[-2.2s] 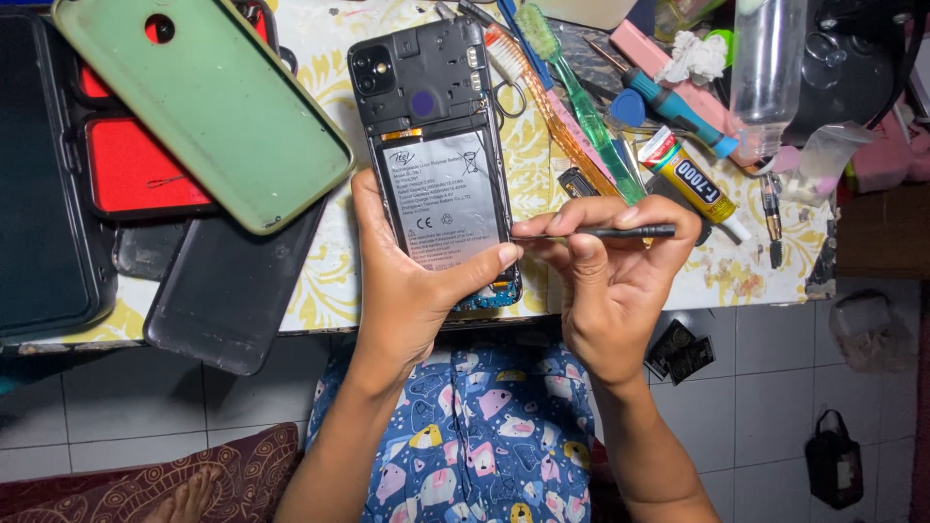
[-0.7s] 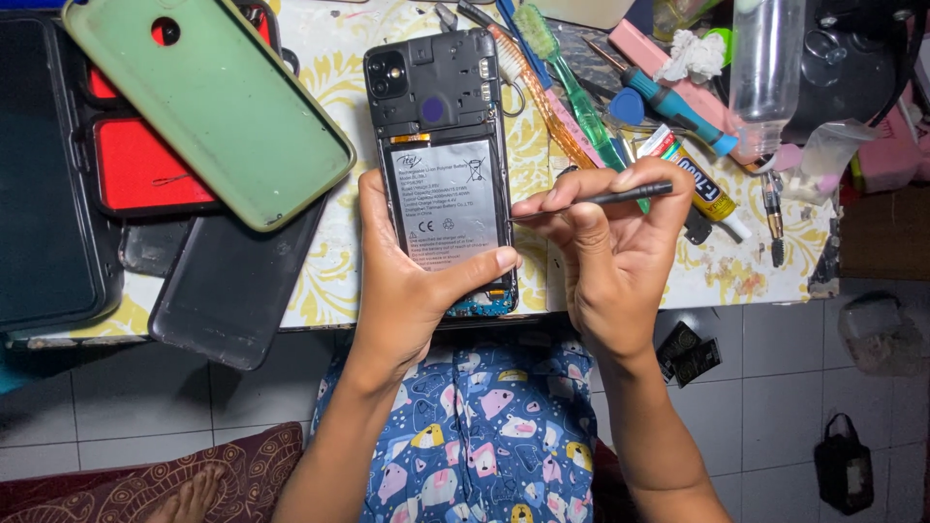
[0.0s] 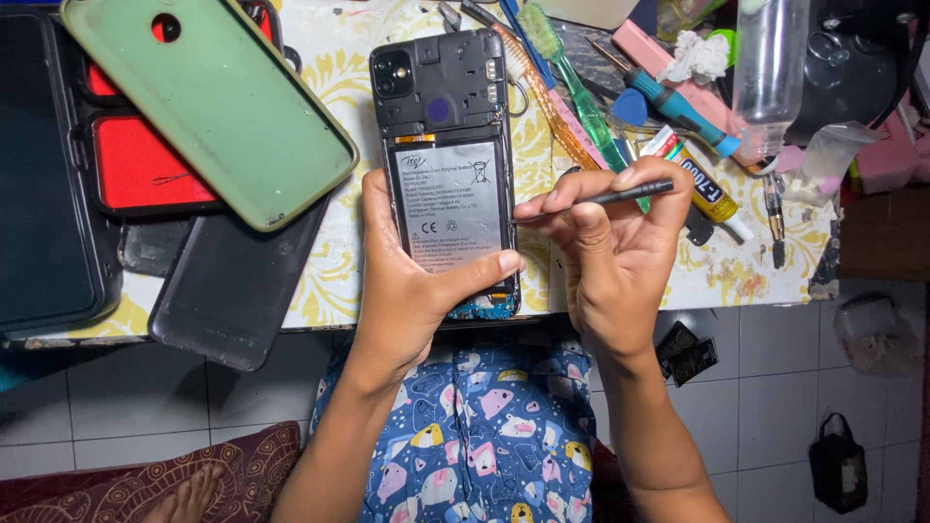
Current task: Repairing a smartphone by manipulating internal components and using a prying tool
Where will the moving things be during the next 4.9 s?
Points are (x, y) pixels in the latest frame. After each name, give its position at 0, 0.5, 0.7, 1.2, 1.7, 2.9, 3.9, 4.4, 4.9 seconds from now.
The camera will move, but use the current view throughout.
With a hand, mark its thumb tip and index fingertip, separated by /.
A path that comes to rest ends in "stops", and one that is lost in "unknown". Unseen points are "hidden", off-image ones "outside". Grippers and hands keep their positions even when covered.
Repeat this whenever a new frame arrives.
opened smartphone with exposed battery: (445, 176) (445, 178) (448, 182) (452, 201) (457, 208) (458, 213) (462, 219) stops
thin black prying tool: (600, 200) (602, 200) (601, 203) (600, 229) (617, 216) (613, 179) (621, 164) (626, 153) (700, 134)
left hand: (516, 257)/(427, 183) (518, 260)/(430, 182) (519, 262)/(433, 184) (506, 250)/(431, 187) (520, 248)/(444, 187) (517, 253)/(446, 194) (521, 266)/(453, 198) stops
right hand: (589, 204)/(622, 190) (589, 206)/(622, 192) (590, 209)/(624, 192) (590, 225)/(629, 218) (608, 217)/(639, 204) (600, 180)/(639, 165) (606, 163)/(645, 152) (611, 149)/(651, 141) (671, 130)/(705, 111)

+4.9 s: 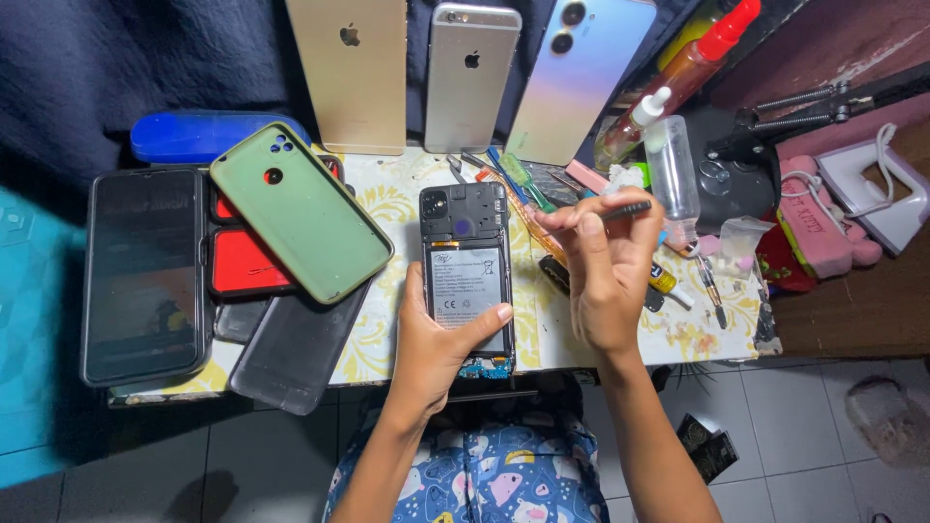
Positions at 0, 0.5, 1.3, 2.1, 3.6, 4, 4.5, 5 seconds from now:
thin black prying tool: (607, 215) (556, 248) (593, 218) (561, 258) (571, 231) stops
right hand: (590, 213)/(608, 202) (509, 242)/(516, 232) (585, 215)/(550, 213) (513, 245)/(519, 236) (531, 228)/(560, 227) (539, 227)/(564, 226) (540, 225)/(563, 225) (530, 226)/(554, 229)

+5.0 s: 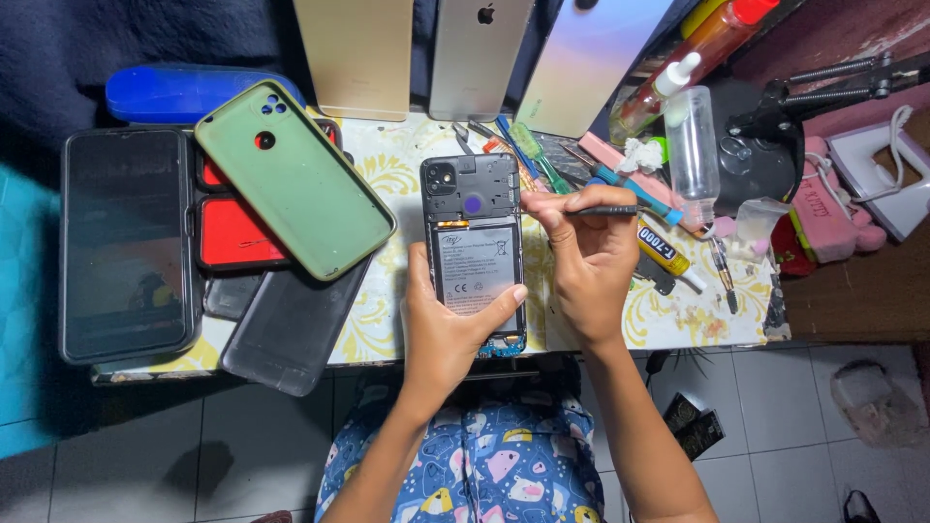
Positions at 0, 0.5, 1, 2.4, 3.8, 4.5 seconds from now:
thin black prying tool: (589, 211) (571, 235) (582, 201) (578, 202) (577, 219) (573, 229)
right hand: (547, 203)/(573, 208) (534, 214)/(541, 230) (553, 201)/(576, 196) (537, 199)/(564, 202) (519, 239)/(531, 225) (517, 237)/(524, 225)

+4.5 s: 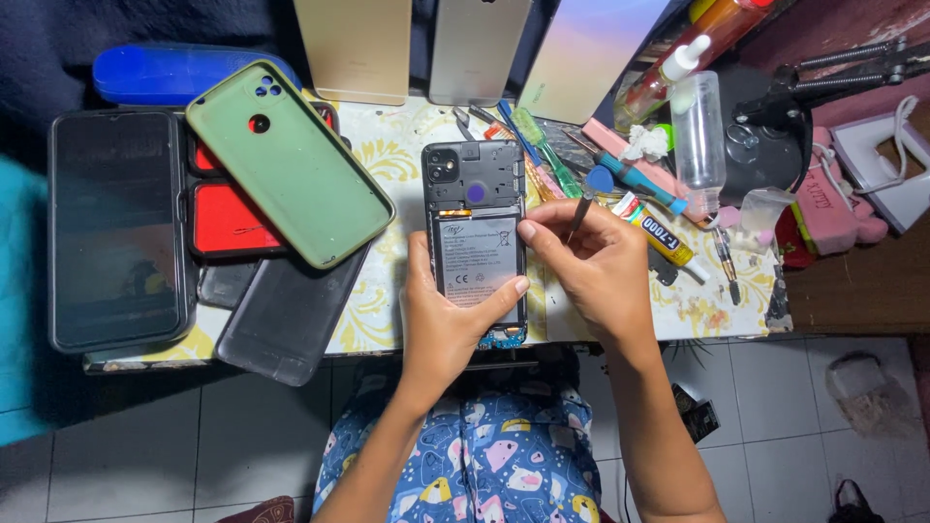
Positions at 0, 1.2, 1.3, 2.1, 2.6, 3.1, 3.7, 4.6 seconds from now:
opened smartphone with exposed battery: (475, 244) (486, 246) (487, 247) (470, 243) (469, 238) (465, 235) (445, 215) (432, 207)
thin black prying tool: (577, 218) (576, 171) (575, 171) (592, 147) hidden hidden hidden hidden
small black plastic phone cover piece: hidden hidden hidden (578, 251) (578, 251) (578, 251) (578, 248) (552, 282)
left hand: (526, 283)/(460, 242) (527, 290)/(466, 251) (527, 289)/(466, 252) (524, 273)/(456, 237) (453, 232)/(459, 236) (443, 238)/(455, 246) (440, 238)/(428, 207) (428, 237)/(419, 204)
right hand: (520, 226)/(527, 214) (534, 209)/(532, 172) (533, 206)/(531, 174) (588, 184)/(584, 146) (587, 184)/(583, 179) (607, 261)/(602, 251) (578, 269)/(598, 255) (591, 269)/(590, 259)

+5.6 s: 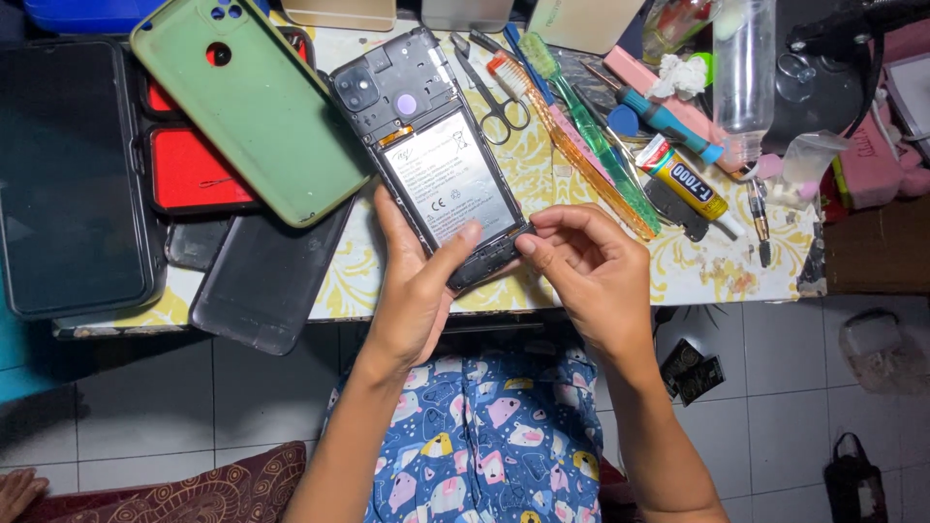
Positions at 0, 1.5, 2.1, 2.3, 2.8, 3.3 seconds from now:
opened smartphone with exposed battery: (430, 160) (450, 152) (454, 153) (456, 152) (447, 161) (458, 159)
small black plastic phone cover piece: (490, 257) (503, 264) (505, 259) (508, 260) (500, 259) (508, 255)
left hand: (469, 223)/(408, 164) (509, 276)/(424, 160) (507, 268)/(440, 167) (506, 267)/(441, 168) (496, 271)/(433, 164) (497, 276)/(438, 153)
right hand: (522, 241)/(538, 220) (538, 247)/(538, 245) (533, 258)/(539, 249) (536, 250)/(543, 250) (529, 241)/(536, 242) (712, 180)/(698, 169)

